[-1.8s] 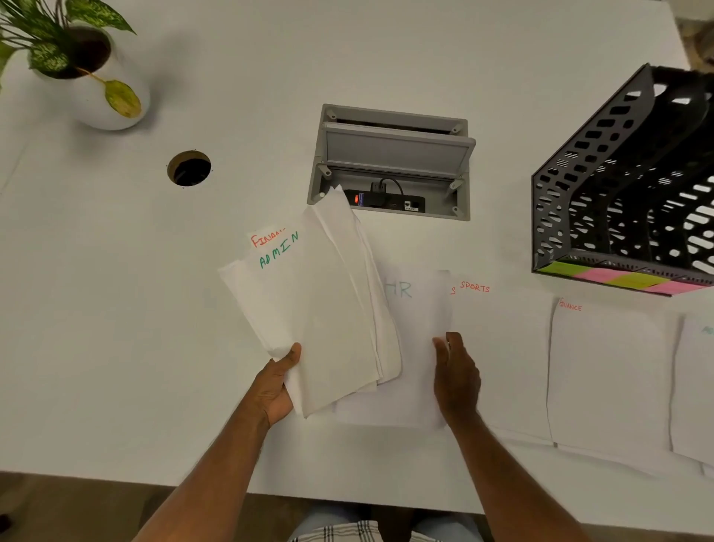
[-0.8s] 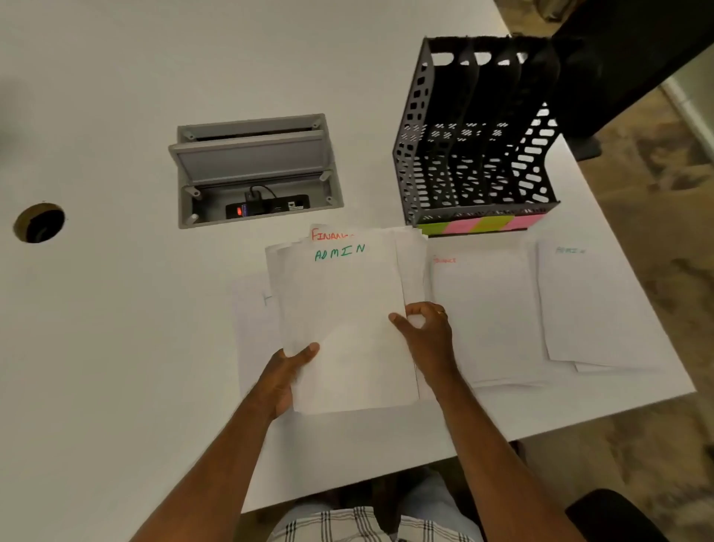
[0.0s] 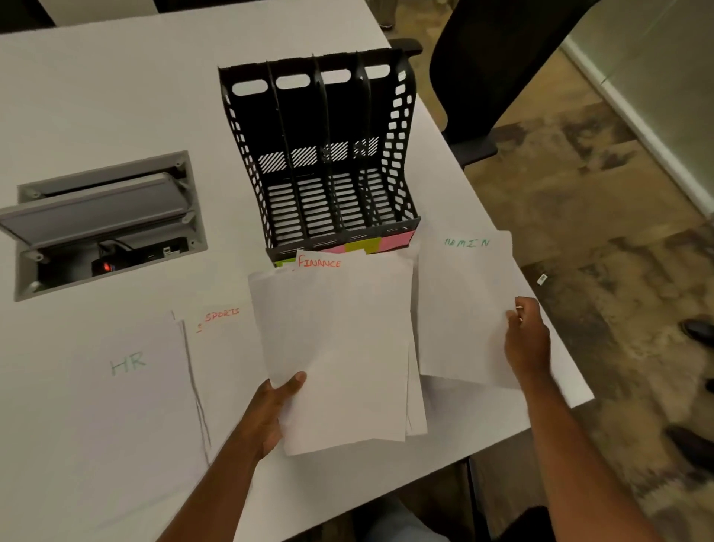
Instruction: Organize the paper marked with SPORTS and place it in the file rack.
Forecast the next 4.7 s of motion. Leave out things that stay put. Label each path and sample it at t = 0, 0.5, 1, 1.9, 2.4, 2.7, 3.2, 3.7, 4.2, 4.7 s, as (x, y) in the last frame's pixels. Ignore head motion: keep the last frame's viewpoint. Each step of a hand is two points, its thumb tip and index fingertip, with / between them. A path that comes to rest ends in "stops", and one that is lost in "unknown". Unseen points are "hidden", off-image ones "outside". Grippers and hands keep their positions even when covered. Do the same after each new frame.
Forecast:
stack of mixed labelled papers: (338, 352) (348, 349) (350, 352) (233, 407) (237, 399) (222, 412) (168, 436) (172, 433) (275, 386) (337, 357)
sheet marked ADMIN: (471, 307) (479, 327) (479, 327) (479, 327) (479, 327) (479, 327) (479, 327) (479, 327) (479, 327) hidden
sheet marked FINANCE: (348, 346) (353, 346) (364, 348) (376, 342) (386, 336) stops
sheet marked ADMIN: hidden hidden hidden (230, 410) (242, 398) (223, 410) (180, 432) (197, 404) (371, 335) (477, 327)
sheet marked SPORTS: hidden hidden hidden hidden hidden hidden hidden hidden (282, 385) (344, 356)
left hand: (303, 378)/(308, 368) (315, 373)/(315, 367) (305, 373)/(310, 370) (179, 431)/(192, 426) (194, 421)/(207, 417) (174, 437)/(190, 427) (128, 463)/(147, 448) (144, 453)/(161, 440) (238, 404)/(247, 396) (299, 377)/(299, 368)
right hand: (514, 313)/(513, 304) (462, 316)/(468, 308) (404, 334)/(410, 348) (412, 347)/(417, 320) (281, 386)/(295, 366) (258, 404)/(278, 389) (208, 430)/(225, 397) (236, 416)/(235, 407) (428, 353)/(426, 341) (519, 346)/(530, 326)

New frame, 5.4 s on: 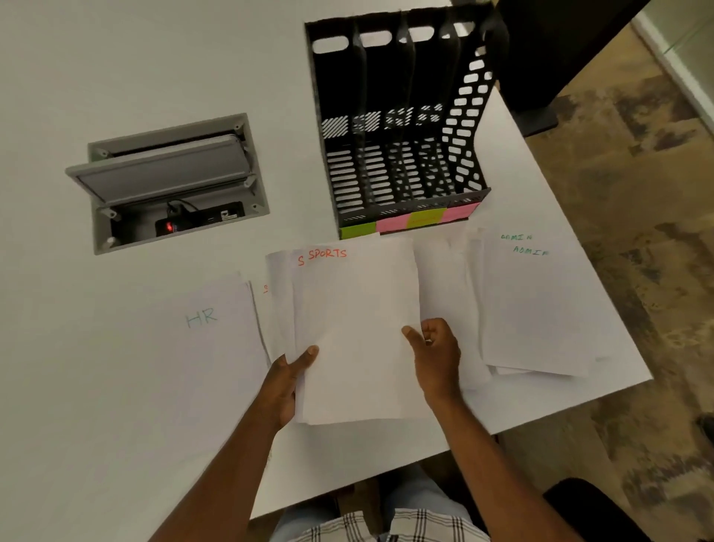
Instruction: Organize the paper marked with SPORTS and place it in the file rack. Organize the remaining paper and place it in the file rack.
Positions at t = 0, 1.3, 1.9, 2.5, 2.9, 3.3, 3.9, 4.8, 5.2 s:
stack of mixed labelled papers: (355, 333) (222, 362) (223, 369) (201, 376) (210, 366) (212, 370) (194, 373) (205, 365) (197, 362)
sheet marked SPORTS: (363, 332) (308, 331) (308, 331) hidden hidden hidden hidden hidden hidden
sheet marked SPORTS: hidden (222, 362) (226, 370) (286, 326) (328, 331) (321, 333) (309, 333) (321, 310) (283, 285)
sheet marked SPORTS: hidden hidden hidden (210, 374) (221, 366) (222, 368) (206, 373) (216, 364) (209, 360)
left hand: (316, 350)/(320, 345) (174, 387)/(188, 382) (180, 395)/(192, 389) (178, 395)/(187, 382) (163, 399)/(170, 391) (166, 400)/(172, 393) (151, 411)/(157, 401) (159, 400)/(166, 390) (165, 384)/(169, 380)
right hand: (406, 328)/(418, 331) (292, 333)/(296, 320) (268, 357)/(284, 338) (332, 324)/(335, 319) (364, 321)/(366, 321) (341, 330)/(360, 315) (334, 332)/(353, 323) (358, 307)/(361, 303) (326, 285)/(326, 279)

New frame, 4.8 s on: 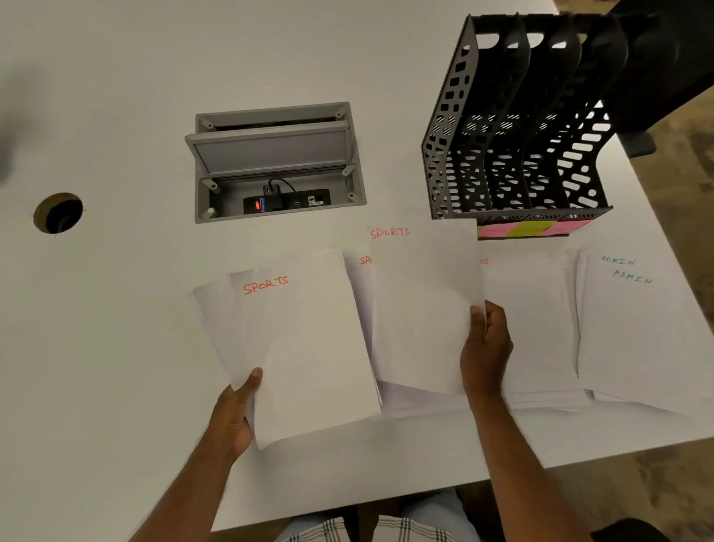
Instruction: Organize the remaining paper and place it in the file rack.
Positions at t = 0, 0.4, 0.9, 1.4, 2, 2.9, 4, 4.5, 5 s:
stack of mixed labelled papers: (299, 346) (297, 342) (316, 349) (308, 353) (278, 341) (315, 358) (317, 352) (312, 351) (292, 353)
sheet marked SPORTS: (427, 307) (404, 276) (325, 351) (320, 355) (284, 353) (319, 370) (436, 328) (436, 328) hidden
sheet marked HR: hidden hidden (419, 331) (411, 335) (397, 304) hidden hidden hidden hidden
sheet marked SPORTS: (309, 346) (307, 341) hidden hidden hidden hidden (328, 354) (353, 344) (414, 330)
sheet marked ADMIN: hidden hidden hidden hidden hidden hidden hidden (287, 341) (301, 351)
left hand: (259, 374)/(259, 366) (268, 360)/(268, 356) (268, 369)/(279, 362) (262, 376)/(274, 371) (255, 377)/(265, 364) (269, 375)/(278, 369) (276, 377)/(277, 368) (286, 374)/(285, 363) (259, 383)/(260, 373)
right hand: (479, 310)/(477, 306) (466, 282)/(460, 277) (404, 315)/(407, 310) (412, 322)/(456, 309) (438, 296)/(439, 293) (377, 329)/(376, 337) (378, 343)/(387, 340) (414, 335)/(409, 342) (456, 330)/(465, 316)

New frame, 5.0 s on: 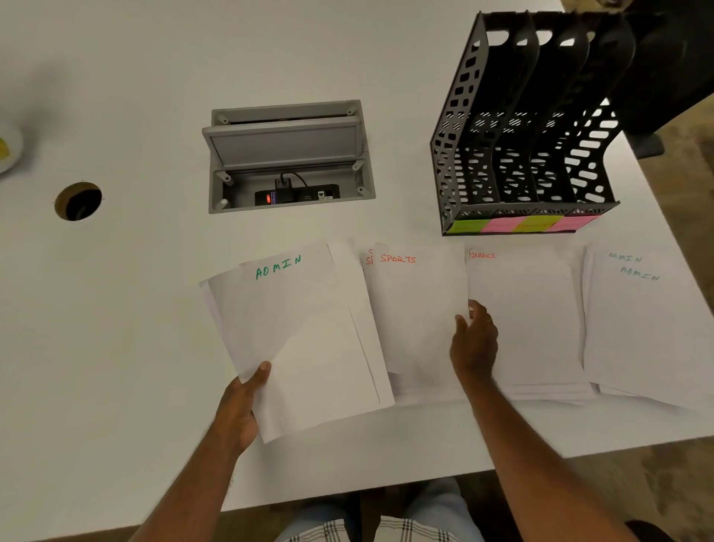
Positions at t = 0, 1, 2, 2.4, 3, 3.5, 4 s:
stack of mixed labelled papers: (301, 339) (460, 329) (519, 320) (508, 330) (357, 326) (369, 332) (426, 323)
sheet marked ADMIN: (309, 339) (443, 331) (638, 329) stops
sheet marked FINANCE: hidden hidden (509, 324) (501, 331) (460, 307) (526, 318) (529, 316)
left hand: (269, 366)/(270, 358) (424, 343)/(416, 330) (489, 336)/(478, 323) (472, 343)/(463, 336) (334, 343)/(336, 341) (339, 341)/(339, 344) (396, 323)/(391, 327)
right hand: (463, 320)/(472, 307) (510, 339)/(526, 324) (674, 348)/(709, 339) (557, 337)/(558, 337) (511, 315)/(506, 314) (576, 337)/(593, 320) (517, 351)/(527, 331)

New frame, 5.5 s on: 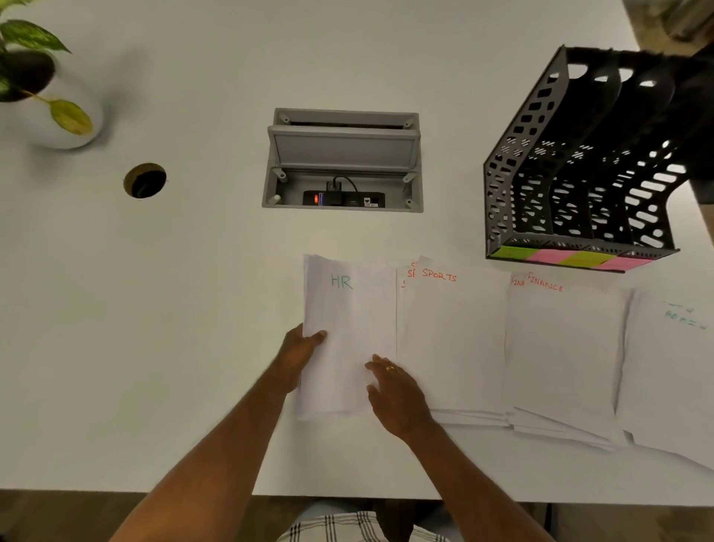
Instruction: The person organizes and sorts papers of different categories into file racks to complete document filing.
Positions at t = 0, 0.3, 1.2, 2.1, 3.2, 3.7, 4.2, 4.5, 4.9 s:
stack of HR papers: (348, 338) (341, 319) (341, 298) (347, 294) (665, 138) (556, 141) (546, 170) stops
left hand: (324, 332)/(323, 328) (309, 327)/(309, 320) (321, 304)/(309, 273) (324, 310)/(323, 291) (503, 229)/(500, 229) (512, 218)/(506, 215) (461, 235)/(458, 235) (404, 306)/(384, 299) (427, 316)/(408, 317)
right hand: (370, 382)/(368, 359) (377, 336)/(404, 309) (382, 310)/(378, 290) (382, 311)/(387, 293) (658, 192)/(673, 188) (569, 182)/(577, 168) (545, 216)/(567, 191) (497, 316)/(509, 289) (466, 358)/(478, 334)

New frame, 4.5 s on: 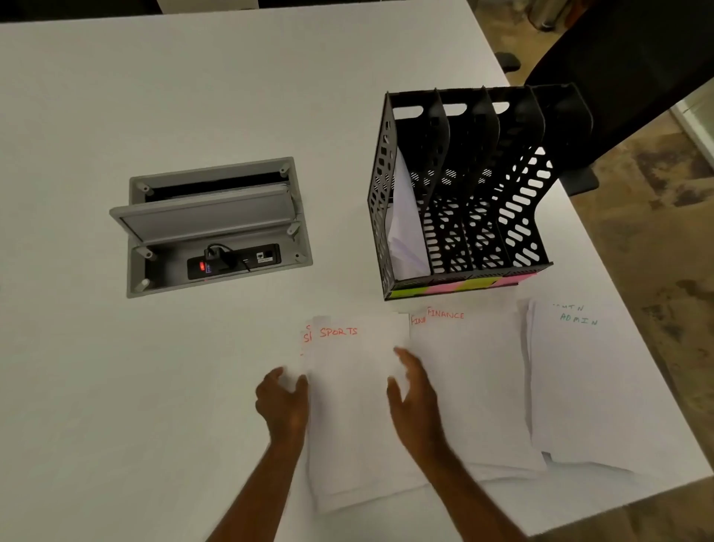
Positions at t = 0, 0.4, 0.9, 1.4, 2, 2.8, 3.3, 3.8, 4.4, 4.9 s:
stack of SPORTS papers: (359, 408) (364, 409) (353, 394) (328, 343) (368, 378) (438, 311) (546, 176) (445, 204) (437, 209) (437, 209)
left hand: (304, 380)/(283, 375) (327, 389)/(312, 390) (308, 388)/(311, 376) (290, 369)/(276, 339) (324, 400)/(328, 383) (372, 334)/(379, 327) (405, 279)/(393, 275) (396, 276)/(392, 276) (430, 366)/(427, 369) (432, 378)/(423, 370)
right hand: (391, 380)/(397, 348) (374, 426)/(384, 393) (385, 392)/(416, 362) (384, 377)/(389, 358) (394, 410)/(396, 392) (501, 381)/(490, 363) (562, 252)/(573, 230) (467, 245)/(475, 218) (482, 386)/(490, 355) (497, 381)/(521, 356)

